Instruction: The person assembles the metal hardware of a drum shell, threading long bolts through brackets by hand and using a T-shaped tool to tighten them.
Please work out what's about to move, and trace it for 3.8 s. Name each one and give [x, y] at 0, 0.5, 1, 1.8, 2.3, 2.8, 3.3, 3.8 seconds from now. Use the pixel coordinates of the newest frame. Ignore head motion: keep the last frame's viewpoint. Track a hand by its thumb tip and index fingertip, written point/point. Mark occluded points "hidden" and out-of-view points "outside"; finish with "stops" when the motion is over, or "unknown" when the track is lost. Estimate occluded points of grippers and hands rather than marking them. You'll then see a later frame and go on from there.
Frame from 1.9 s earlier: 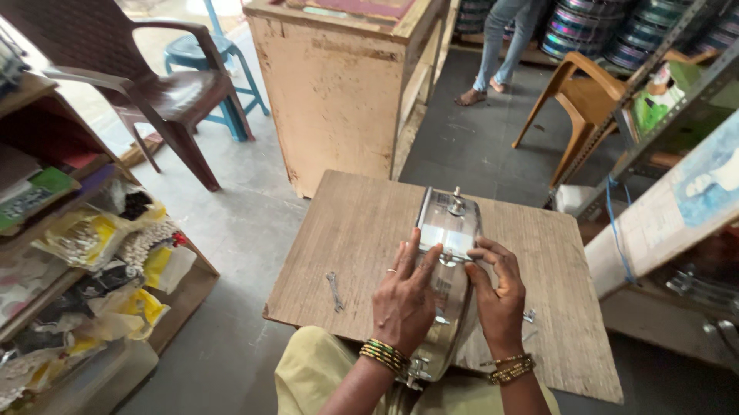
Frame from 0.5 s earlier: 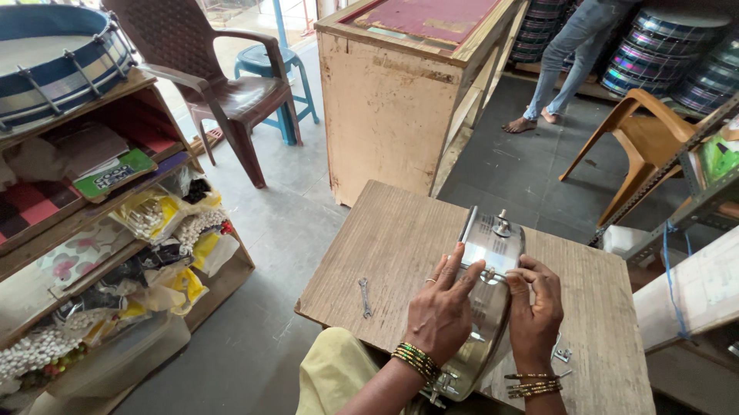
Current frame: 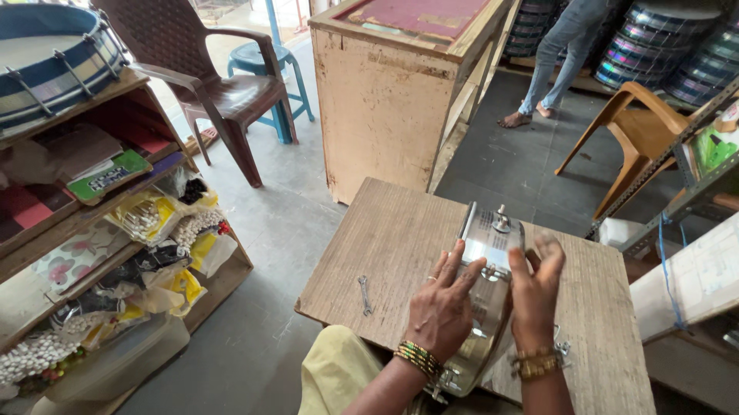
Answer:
left hand: [459, 291]/[483, 257] [461, 290]/[486, 255] [460, 289]/[465, 245] [454, 282]/[460, 242] stops
right hand: [515, 255]/[541, 239] [507, 272]/[518, 256] [508, 273]/[509, 268] [511, 268]/[516, 265] [505, 270]/[508, 265] [506, 267]/[506, 266] [502, 270]/[510, 263] [503, 263]/[514, 256]

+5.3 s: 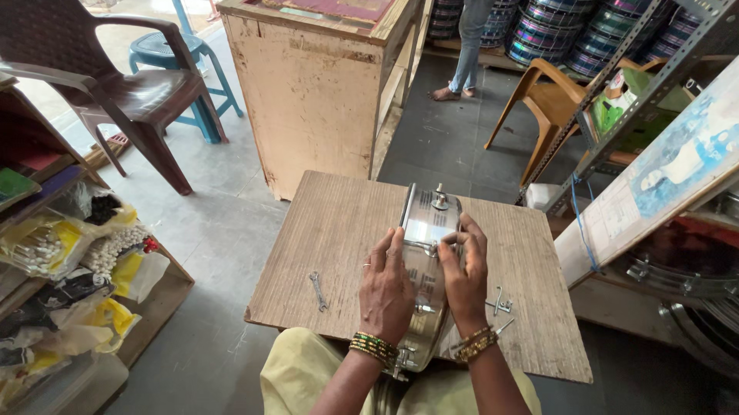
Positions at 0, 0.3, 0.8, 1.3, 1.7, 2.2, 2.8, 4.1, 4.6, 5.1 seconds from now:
chrome drum shell: [427, 277] [428, 279] [429, 283] [428, 281] [427, 278] [429, 278] [437, 281] [440, 284] [443, 283] [434, 290]
small metal nut: [438, 249] [440, 253] [440, 256] [440, 250] [437, 249] [442, 252] [450, 254] [454, 256] [458, 257] [447, 261]
left hand: [400, 269]/[396, 228] [398, 273]/[400, 231] [400, 278]/[404, 235] [403, 267]/[391, 229] [402, 272]/[394, 228] [407, 268]/[395, 228] [417, 270]/[399, 231] [420, 270]/[401, 232] [422, 270]/[406, 231] [410, 276]/[395, 239]
right hand: [445, 244]/[446, 239] [449, 243]/[476, 215] [447, 241]/[471, 215] [443, 247]/[444, 244] [442, 244]/[444, 242] [446, 250]/[448, 242] [454, 253]/[457, 249] [451, 259]/[458, 251] [458, 259]/[462, 251] [446, 264]/[452, 254]

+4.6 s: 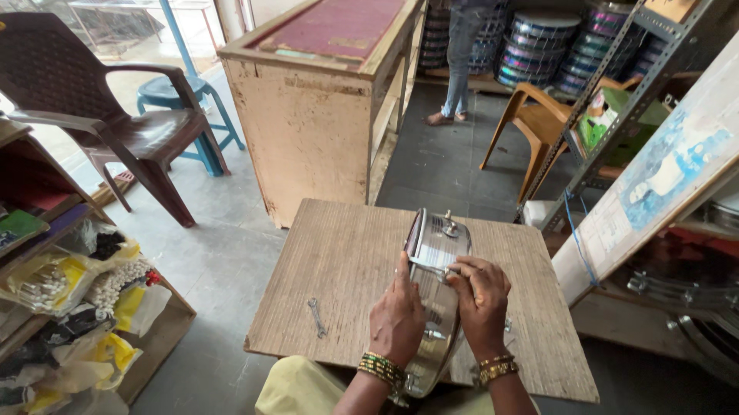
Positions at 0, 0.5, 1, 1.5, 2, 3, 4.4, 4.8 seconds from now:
chrome drum shell: [436, 300] [428, 307] [414, 323] [406, 330] [412, 331] [419, 288] [439, 297] [431, 299]
left hand: [415, 288]/[399, 250] [404, 294]/[388, 258] [397, 272]/[383, 252] [370, 299]/[362, 274] [376, 310]/[370, 294] [390, 268]/[379, 253] [413, 277]/[401, 257] [414, 277]/[404, 255]
right hand: [449, 276]/[453, 268] [438, 281]/[443, 271] [424, 368]/[423, 361] [416, 357]/[408, 352] [420, 343]/[412, 333] [549, 353]/[544, 351] [497, 347]/[503, 352] [517, 346]/[519, 341]

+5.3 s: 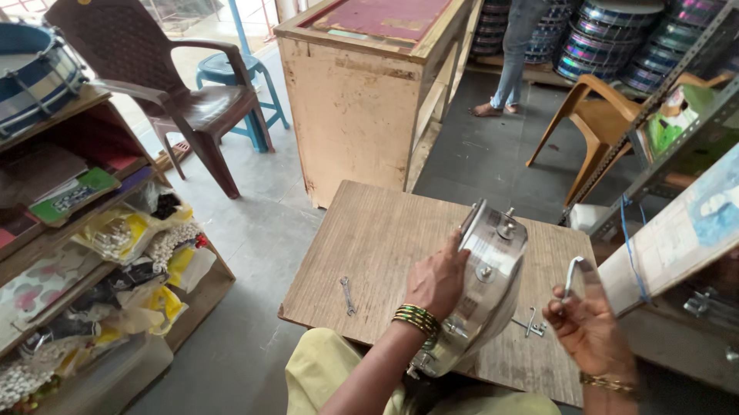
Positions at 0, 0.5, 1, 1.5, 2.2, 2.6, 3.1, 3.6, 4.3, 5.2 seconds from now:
chrome drum shell: [476, 288] [474, 290] [463, 291] [459, 291] [456, 290] [460, 288] [469, 279] [471, 277] [475, 280] [473, 270]
long hooked metal bolt: [570, 278] [543, 235] [469, 237] [460, 243] [452, 247] [455, 250] [462, 250] [473, 252] [483, 253] [461, 253]
left hand: [465, 253]/[458, 233] [464, 257]/[461, 235] [460, 259]/[453, 233] [459, 259]/[451, 235] [458, 268]/[434, 223] [457, 263]/[437, 228] [453, 256]/[435, 230] [454, 258]/[446, 231] [466, 252]/[455, 221] [443, 253]/[432, 223]
right hand: [574, 301]/[572, 267] [547, 244]/[548, 218] [474, 242]/[468, 204] [461, 253]/[457, 217] [460, 261]/[464, 241] [470, 258]/[474, 245] [487, 275]/[489, 261] [491, 269]/[496, 260] [501, 266]/[504, 253] [538, 331]/[538, 329]

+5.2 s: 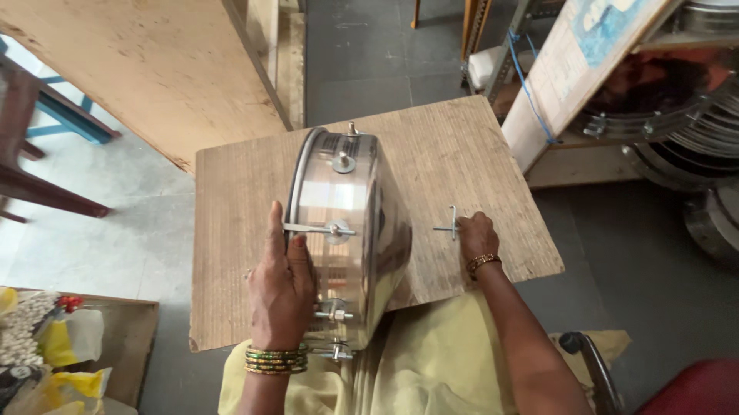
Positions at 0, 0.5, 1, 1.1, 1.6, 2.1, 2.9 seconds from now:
chrome drum shell: [346, 240] [344, 241] [338, 247] [334, 252] [332, 255] [337, 252] [340, 251]
long hooked metal bolt: [319, 229] [318, 220] [323, 216] [319, 219] [321, 218] [327, 217] [330, 215]
small metal nut: [461, 224] [429, 222] [358, 219] [348, 224] [357, 216] [361, 215] [364, 212]
left hand: [298, 238]/[271, 201] [298, 231]/[265, 194] [298, 224]/[284, 203] [296, 227]/[280, 205] [298, 228]/[281, 205] [303, 229]/[287, 206] [305, 226]/[289, 204]
right hand: [461, 228]/[460, 225] [459, 227]/[464, 223] [361, 226]/[361, 210] [348, 228]/[350, 213] [354, 222]/[359, 206] [355, 217]/[364, 207] [360, 207]/[367, 204]

